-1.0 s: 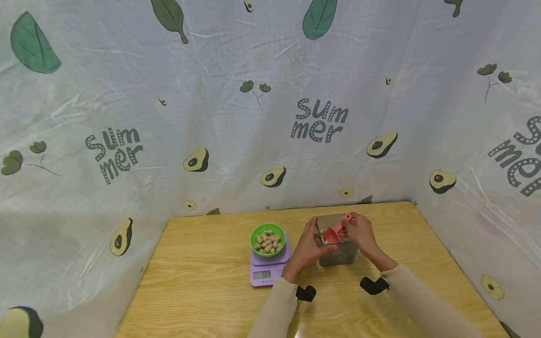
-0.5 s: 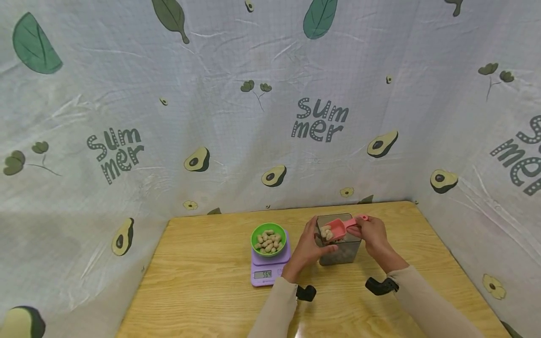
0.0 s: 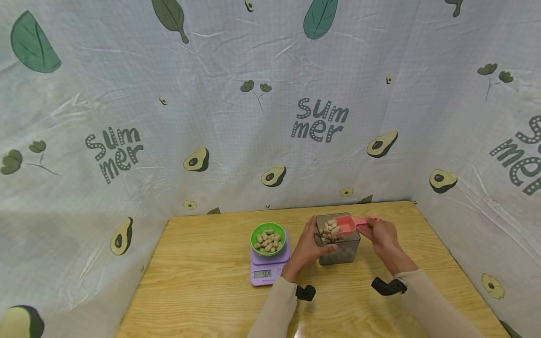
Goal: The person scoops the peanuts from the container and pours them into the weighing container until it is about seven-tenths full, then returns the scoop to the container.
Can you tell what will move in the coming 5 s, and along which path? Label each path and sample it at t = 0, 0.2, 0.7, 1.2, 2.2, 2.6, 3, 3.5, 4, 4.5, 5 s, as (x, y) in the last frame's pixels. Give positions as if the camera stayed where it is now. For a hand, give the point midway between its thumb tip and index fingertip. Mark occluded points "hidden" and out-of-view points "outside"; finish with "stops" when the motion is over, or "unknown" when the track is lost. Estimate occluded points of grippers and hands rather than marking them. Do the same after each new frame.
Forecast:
pink plastic scoop: (349, 224) (350, 221) (343, 217) (323, 210) (287, 223) (280, 222) (296, 211) (332, 209) (349, 216) (345, 224) (336, 227)
left hand: (322, 228) (321, 229) (311, 225) (292, 222) (258, 239) (259, 241) (257, 239) (267, 227) (304, 226) (319, 230) (320, 229)
right hand: (363, 217) (365, 214) (359, 209) (337, 203) (296, 211) (281, 212) (304, 203) (348, 202) (364, 207) (351, 212) (338, 213)

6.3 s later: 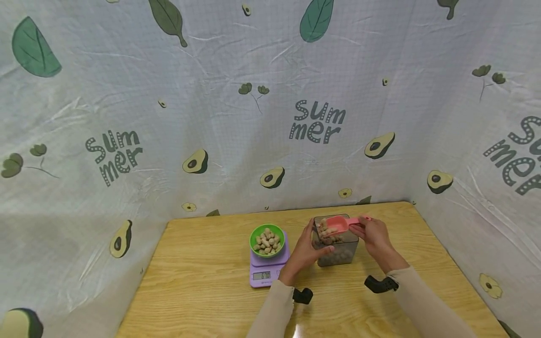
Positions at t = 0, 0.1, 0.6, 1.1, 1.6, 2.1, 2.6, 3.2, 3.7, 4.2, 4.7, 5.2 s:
pink plastic scoop: (341, 224) (343, 223) (346, 219) (335, 215) (316, 214) (295, 219) (278, 224) (277, 222) (314, 212) (341, 220) (342, 231) (338, 233)
left hand: (319, 231) (319, 231) (316, 227) (296, 221) (268, 223) (256, 236) (256, 241) (256, 241) (260, 233) (306, 229) (320, 229) (320, 229)
right hand: (355, 216) (357, 216) (363, 213) (351, 207) (332, 205) (308, 210) (290, 212) (277, 215) (328, 203) (349, 210) (342, 216) (338, 219)

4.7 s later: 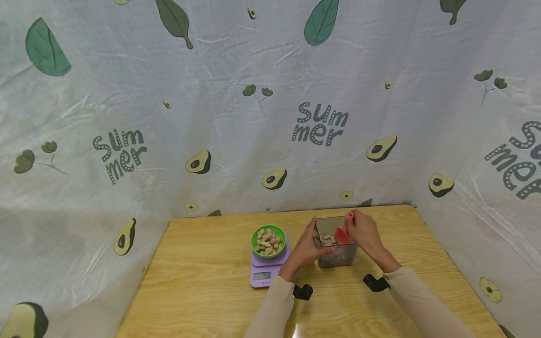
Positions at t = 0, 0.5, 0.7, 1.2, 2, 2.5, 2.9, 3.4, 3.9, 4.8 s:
pink plastic scoop: (344, 233) (339, 235) (337, 236) (337, 230) (347, 224) (329, 216) (311, 216) (292, 221) (281, 225) (331, 214)
left hand: (322, 231) (321, 231) (321, 231) (322, 231) (319, 230) (301, 221) (278, 223) (261, 234) (260, 240) (259, 240)
right hand: (344, 218) (340, 221) (339, 222) (347, 217) (362, 216) (344, 208) (325, 208) (304, 211) (287, 211) (342, 205)

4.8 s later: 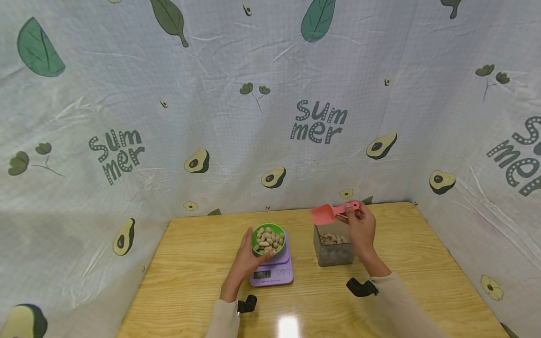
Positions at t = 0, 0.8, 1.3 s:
pink plastic scoop: (330, 213) (333, 234) hidden
right hand: (341, 205) (340, 218) unknown

